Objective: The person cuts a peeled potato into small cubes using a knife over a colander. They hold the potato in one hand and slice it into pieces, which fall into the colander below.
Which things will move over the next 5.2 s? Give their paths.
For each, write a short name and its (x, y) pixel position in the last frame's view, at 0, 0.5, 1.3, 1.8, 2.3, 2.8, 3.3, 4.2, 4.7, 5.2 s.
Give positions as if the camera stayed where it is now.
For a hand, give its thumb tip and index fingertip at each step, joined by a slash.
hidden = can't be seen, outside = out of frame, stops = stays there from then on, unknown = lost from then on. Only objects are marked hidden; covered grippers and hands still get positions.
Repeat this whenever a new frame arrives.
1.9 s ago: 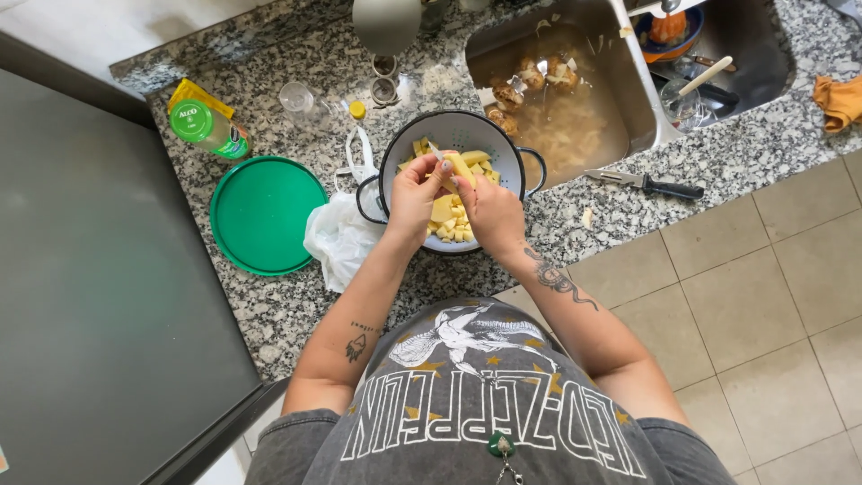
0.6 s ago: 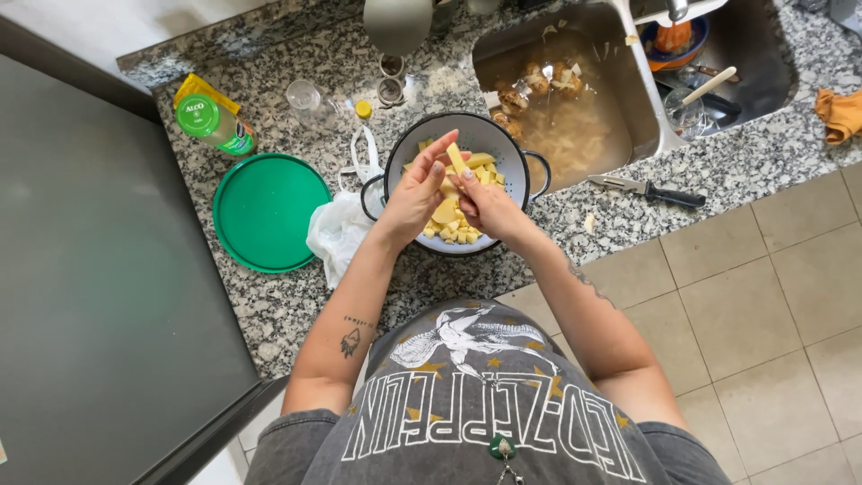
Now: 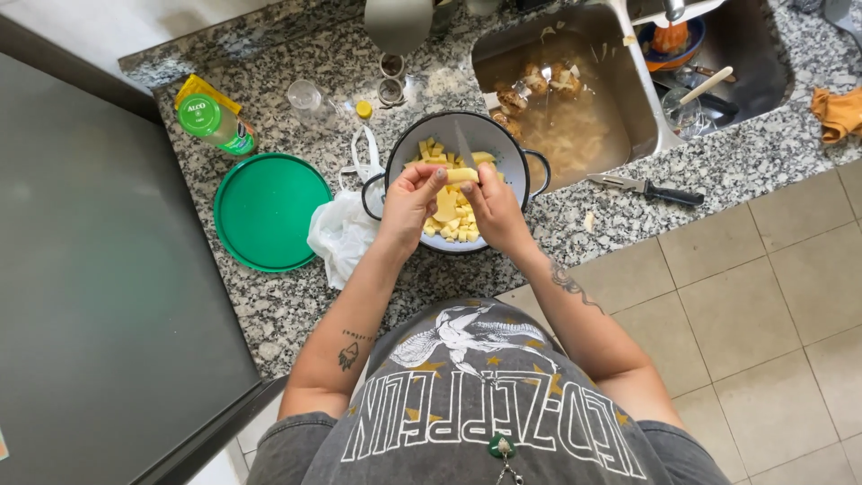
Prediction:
small kitchen knife: (470, 164) (469, 167) (469, 174) (466, 165) (462, 165) (492, 204) (532, 178) (455, 169) (466, 175) (468, 172)
peeled potato wedge: (459, 175) (450, 178) (441, 171) (455, 180) (466, 178) hidden hidden hidden hidden hidden
thin potato strip: hidden hidden hidden hidden hidden hidden (484, 156) (442, 178) (459, 185) (466, 183)
left hand: (443, 170)/(445, 168) (443, 183)/(441, 177) (440, 168)/(436, 160) (460, 181)/(455, 150) (456, 185)/(455, 175) (449, 169)/(454, 152) (468, 167)/(470, 157) (445, 184)/(444, 174) (464, 189)/(463, 177) (471, 185)/(470, 174)
right hand: (461, 181)/(472, 190) (461, 178)/(462, 202) (484, 167)/(475, 210) (466, 172)/(472, 201) (456, 180)/(472, 203) (514, 160)/(479, 206) (538, 153)/(515, 184) (456, 170)/(453, 213) (470, 178)/(459, 212) (469, 178)/(475, 209)

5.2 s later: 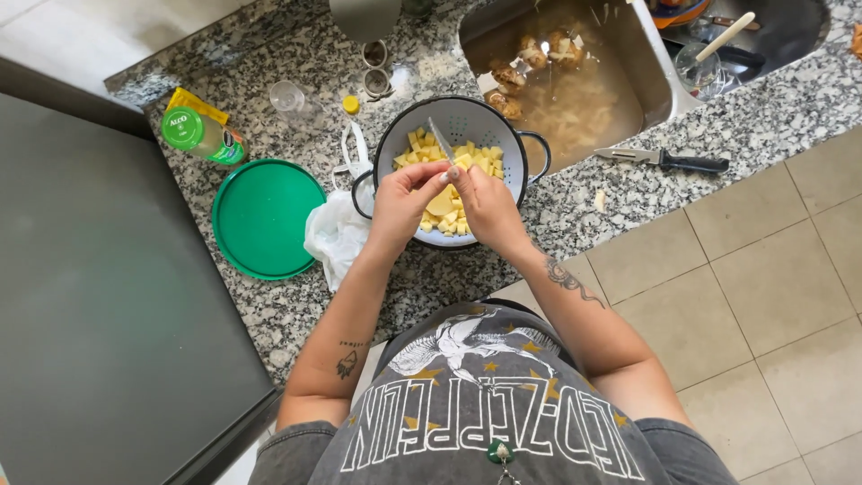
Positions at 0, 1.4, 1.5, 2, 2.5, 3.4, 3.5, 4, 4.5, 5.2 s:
small kitchen knife: (451, 159) (525, 195) (525, 195) (469, 153) (440, 158) (498, 158) (507, 155) (484, 158) (460, 167) hidden
thin potato strip: hidden (482, 148) (483, 143) (454, 170) (438, 174) hidden hidden hidden hidden hidden
broad potato slice: (440, 202) (440, 202) (440, 202) (440, 202) (440, 202) (438, 194) (436, 193) (443, 210) (447, 173) (442, 168)
left hand: (453, 173)/(452, 162) (488, 177)/(466, 160) (483, 166)/(469, 154) (452, 176)/(453, 162) (443, 179)/(440, 163) (435, 214)/(430, 171) (439, 213)/(435, 188) (431, 218)/(431, 201) (437, 174)/(441, 160) (436, 158)/(448, 140)
right hand: (452, 166)/(465, 198) (546, 154)/(508, 192) (546, 155)/(508, 191) (466, 158)/(465, 192) (444, 160)/(447, 204) (504, 124)/(486, 175) (515, 118)/(494, 167) (472, 162)/(480, 186) (442, 184)/(467, 195) (429, 178)/(450, 198)

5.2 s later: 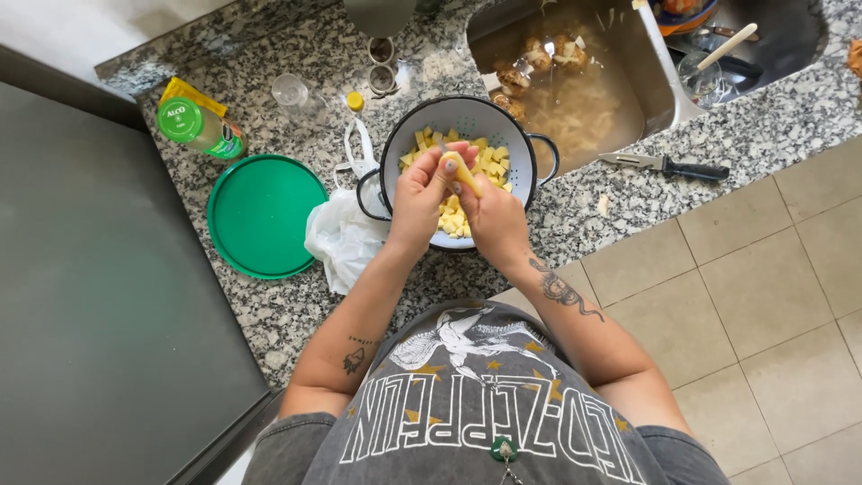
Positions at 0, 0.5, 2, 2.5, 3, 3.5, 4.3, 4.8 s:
left hand: (453, 159)/(465, 141) (438, 155)/(449, 126) (450, 171)/(445, 170) (449, 165)/(447, 165) (455, 159)/(452, 152) (433, 159)/(434, 132) (455, 173)/(445, 161) (450, 169)/(442, 156)
right hand: (446, 180)/(464, 200) (468, 155)/(476, 204) (460, 159)/(461, 198) (456, 158)/(456, 200) (460, 152)/(463, 196) (449, 171)/(462, 180) (458, 168)/(471, 183) (447, 175)/(469, 186)

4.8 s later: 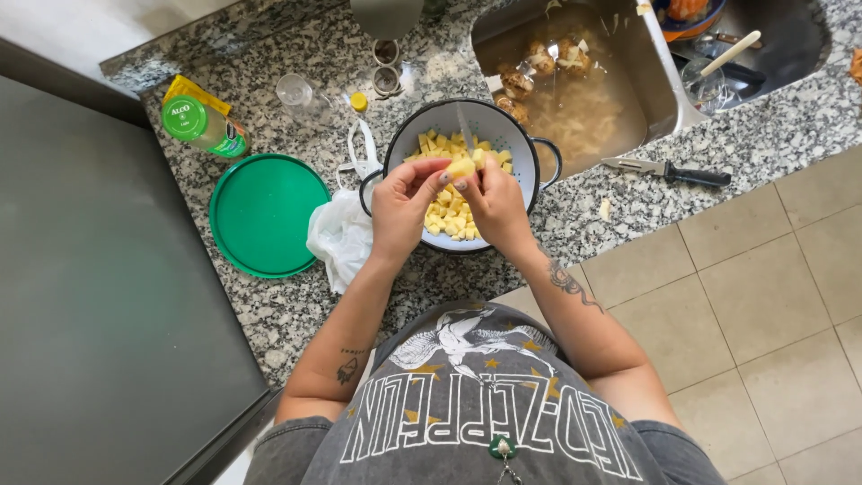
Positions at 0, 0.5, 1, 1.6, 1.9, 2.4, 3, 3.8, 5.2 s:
small kitchen knife: (471, 152) (466, 160) (456, 164) (451, 159) (490, 176) (552, 145) (556, 149) (571, 164) (508, 174)
left hand: (455, 172)/(448, 159) (452, 170)/(445, 157) (460, 178)/(449, 162) (453, 165)/(448, 157) (442, 170)/(445, 145) (459, 202)/(479, 153) (464, 231)/(519, 176) (399, 154)/(428, 143) (527, 199)/(506, 195)
right hand: (452, 178)/(473, 189) (466, 172)/(469, 200) (460, 168)/(460, 201) (459, 165)/(456, 198) (491, 137)/(482, 198) (519, 172)/(540, 185) (524, 169)/(542, 182) (540, 174)/(558, 188) (510, 184)/(523, 200)

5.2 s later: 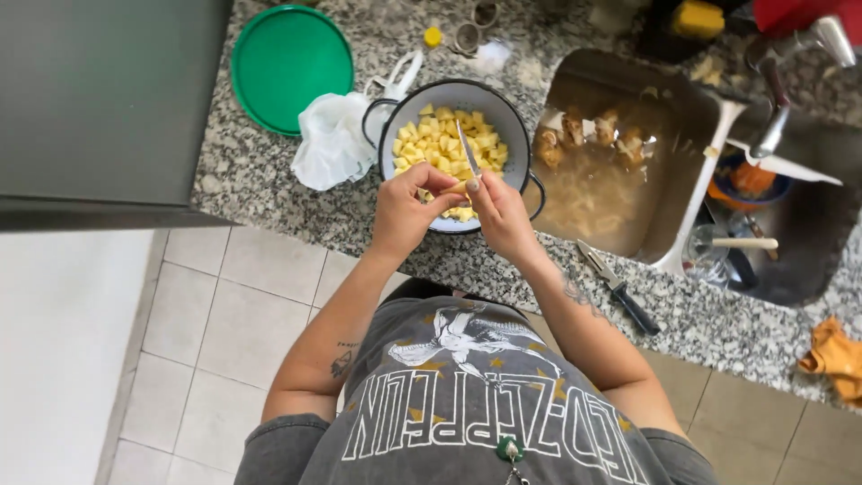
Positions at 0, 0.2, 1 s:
small kitchen knife: (475, 170) (460, 162) (446, 160)
small potato piece: (454, 190) (443, 183) (430, 170)
left hand: (471, 199)/(457, 182) (458, 189)/(444, 176) (433, 167)/(430, 161)
right hand: (469, 178)/(473, 201) (458, 167)/(461, 198) (453, 159)/(447, 204)

